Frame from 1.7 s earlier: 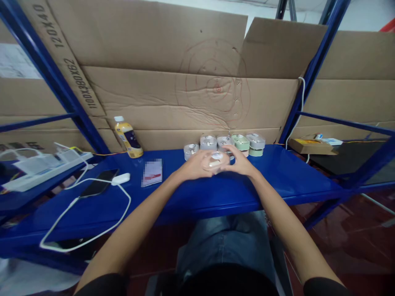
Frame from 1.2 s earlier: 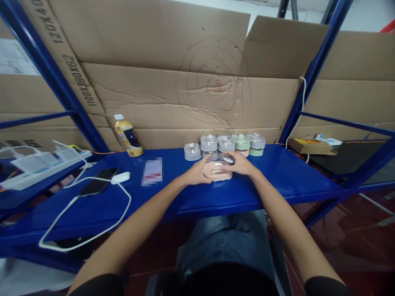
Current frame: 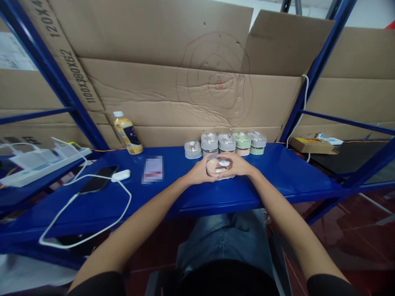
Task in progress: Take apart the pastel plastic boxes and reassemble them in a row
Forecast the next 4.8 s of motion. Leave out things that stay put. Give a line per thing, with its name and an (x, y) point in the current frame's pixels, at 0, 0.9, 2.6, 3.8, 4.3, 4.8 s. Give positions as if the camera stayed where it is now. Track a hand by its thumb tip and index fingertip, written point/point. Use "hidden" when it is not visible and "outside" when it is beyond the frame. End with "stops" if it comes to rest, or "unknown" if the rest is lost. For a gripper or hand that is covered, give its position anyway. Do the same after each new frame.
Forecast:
pink plastic box with clear lid: (219, 167) (218, 167) (178, 142) stops
gray plastic box with clear lid: (193, 150) (193, 150) (180, 154) stops
gray plastic box with clear lid: (209, 140) (209, 140) (194, 141) stops
gray plastic box with clear lid: (210, 152) (210, 152) (196, 154) stops
gray plastic box with clear lid: (226, 141) (226, 141) (213, 142) stops
gray plastic box with clear lid: (228, 153) (228, 153) (213, 155) hidden (212, 154) (212, 154)
green plastic box with clear lid: (242, 140) (242, 140) (229, 140) stops
pink plastic box with clear lid: (243, 151) (243, 151) (229, 153) hidden (229, 152) (229, 152)
gray plastic box with clear lid: (257, 139) (257, 139) (245, 139) (218, 164) (220, 168) (219, 157)
green plastic box with clear lid: (257, 150) (257, 150) (244, 151) (244, 147) stops
left hand: (218, 180)/(215, 153) (218, 179)/(215, 157) (172, 139)/(170, 140) (214, 177)/(213, 155) (221, 182)/(218, 156) (215, 164)/(216, 159)
right hand: (220, 178)/(215, 158) (219, 178)/(215, 157) (247, 142)/(250, 139) (231, 176)/(221, 154) (219, 178)/(216, 158) (239, 148)/(238, 143)

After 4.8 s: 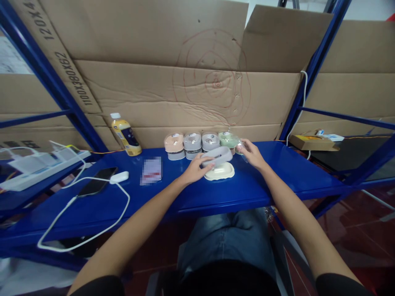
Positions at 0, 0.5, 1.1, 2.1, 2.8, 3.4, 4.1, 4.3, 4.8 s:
gray plastic box with clear lid: (217, 157) (220, 167) (216, 168) hidden (256, 144) stops
green plastic box with clear lid: (242, 146) (242, 146) (242, 146) (242, 146) (241, 147) (241, 162) (217, 168) (210, 151) (218, 168)
left hand: (213, 164)/(215, 159) (220, 175)/(216, 154) (221, 182)/(215, 156) (217, 176)/(215, 163) (217, 177)/(215, 166) (220, 181)/(215, 159) (219, 174)/(220, 170) (209, 158)/(211, 154) (221, 182)/(216, 153)
right hand: (237, 147)/(237, 142) (228, 165)/(226, 147) (218, 181)/(211, 160) unknown

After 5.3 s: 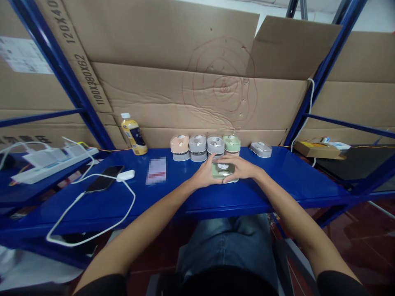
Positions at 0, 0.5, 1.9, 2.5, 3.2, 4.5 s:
green plastic box with clear lid: (232, 143) (232, 143) (231, 143) (229, 167) (222, 172) (228, 172)
green plastic box with clear lid: (223, 169) (223, 171) (249, 150) stops
left hand: (227, 184)/(218, 152) (224, 185)/(219, 155) (219, 175)/(218, 162) (219, 176)/(216, 153) (220, 182)/(222, 162) (224, 186)/(220, 155)
right hand: (224, 184)/(213, 162) (224, 184)/(216, 161) (226, 146)/(237, 141) (239, 173)/(232, 156) (233, 163)/(231, 152) (226, 182)/(219, 162)

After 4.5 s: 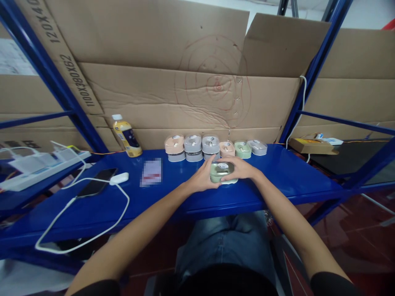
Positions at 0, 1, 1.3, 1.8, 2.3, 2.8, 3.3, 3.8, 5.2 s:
green plastic box with clear lid: (222, 171) (263, 137) (256, 138) stops
pink plastic box with clear lid: (227, 149) (227, 149) (227, 149) (225, 149) (235, 166) (220, 172) (219, 164) (219, 169) (226, 150)
left hand: (220, 185)/(216, 154) (218, 178)/(217, 161) (218, 179)/(217, 162) (218, 179)/(217, 163) (220, 183)/(215, 158) (221, 183)/(222, 174) (218, 173)/(216, 158) (224, 182)/(215, 153) (215, 172)/(216, 163)
right hand: (222, 181)/(215, 161) (259, 142)/(272, 136) (252, 141)/(267, 136) (223, 158)/(225, 145) (223, 169)/(232, 157) (231, 156)/(233, 144) (235, 157)/(235, 141) (223, 183)/(211, 162) (231, 154)/(233, 149)

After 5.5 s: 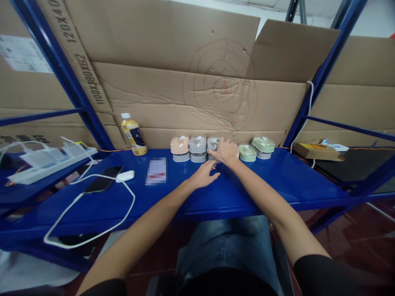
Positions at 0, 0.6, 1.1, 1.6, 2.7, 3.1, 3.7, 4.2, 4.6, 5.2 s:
gray plastic box with clear lid: (215, 145) (225, 155) (222, 172) (224, 167) (223, 171) (235, 165) (246, 144) stops
gray plastic box with clear lid: (219, 155) (219, 155) (219, 155) (219, 155) (219, 155) (219, 155) (219, 155) (212, 154) (223, 170) (224, 174)
left hand: (220, 174)/(220, 165) (218, 171)/(209, 150) (222, 186)/(221, 159) (221, 172)/(223, 168) (223, 183)/(219, 159) (220, 176)/(218, 162) (220, 176)/(219, 166) (216, 172)/(214, 173) (217, 167)/(212, 154) (223, 184)/(224, 172)
right hand: (209, 150)/(221, 142) (231, 165)/(229, 147) (226, 186)/(219, 162) (240, 156)/(239, 148) (225, 183)/(217, 163) (237, 175)/(236, 156) (239, 143)/(250, 138) (209, 162)/(211, 151) (216, 175)/(222, 158) (235, 153)/(236, 145)

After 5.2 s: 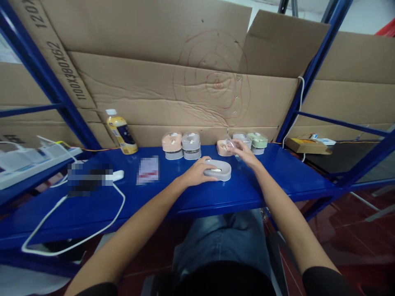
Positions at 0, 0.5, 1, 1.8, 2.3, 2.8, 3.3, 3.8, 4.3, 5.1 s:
gray plastic box with clear lid: (191, 141) (191, 141) (191, 141) (191, 141) (191, 141) (191, 141) (190, 141) (191, 140) (209, 141) (213, 168)
gray plastic box with clear lid: (217, 170) (217, 166) (218, 168) (215, 167) (216, 166) (209, 152) stops
left hand: (217, 180)/(219, 169) (216, 173)/(217, 166) (216, 175)/(217, 165) (218, 181)/(208, 153) (213, 175)/(205, 151) (198, 158)/(198, 156) (189, 156)/(190, 154) (182, 153)/(184, 149) (176, 148)/(165, 137) (207, 178)/(207, 156)
right hand: (229, 149)/(230, 141) (230, 148)/(231, 142) (227, 159)/(225, 144) (216, 178)/(210, 157) (219, 181)/(214, 157) (214, 156)/(214, 152) (190, 144)/(201, 138) (184, 148)/(193, 138) (210, 147)/(215, 135) (222, 181)/(210, 158)

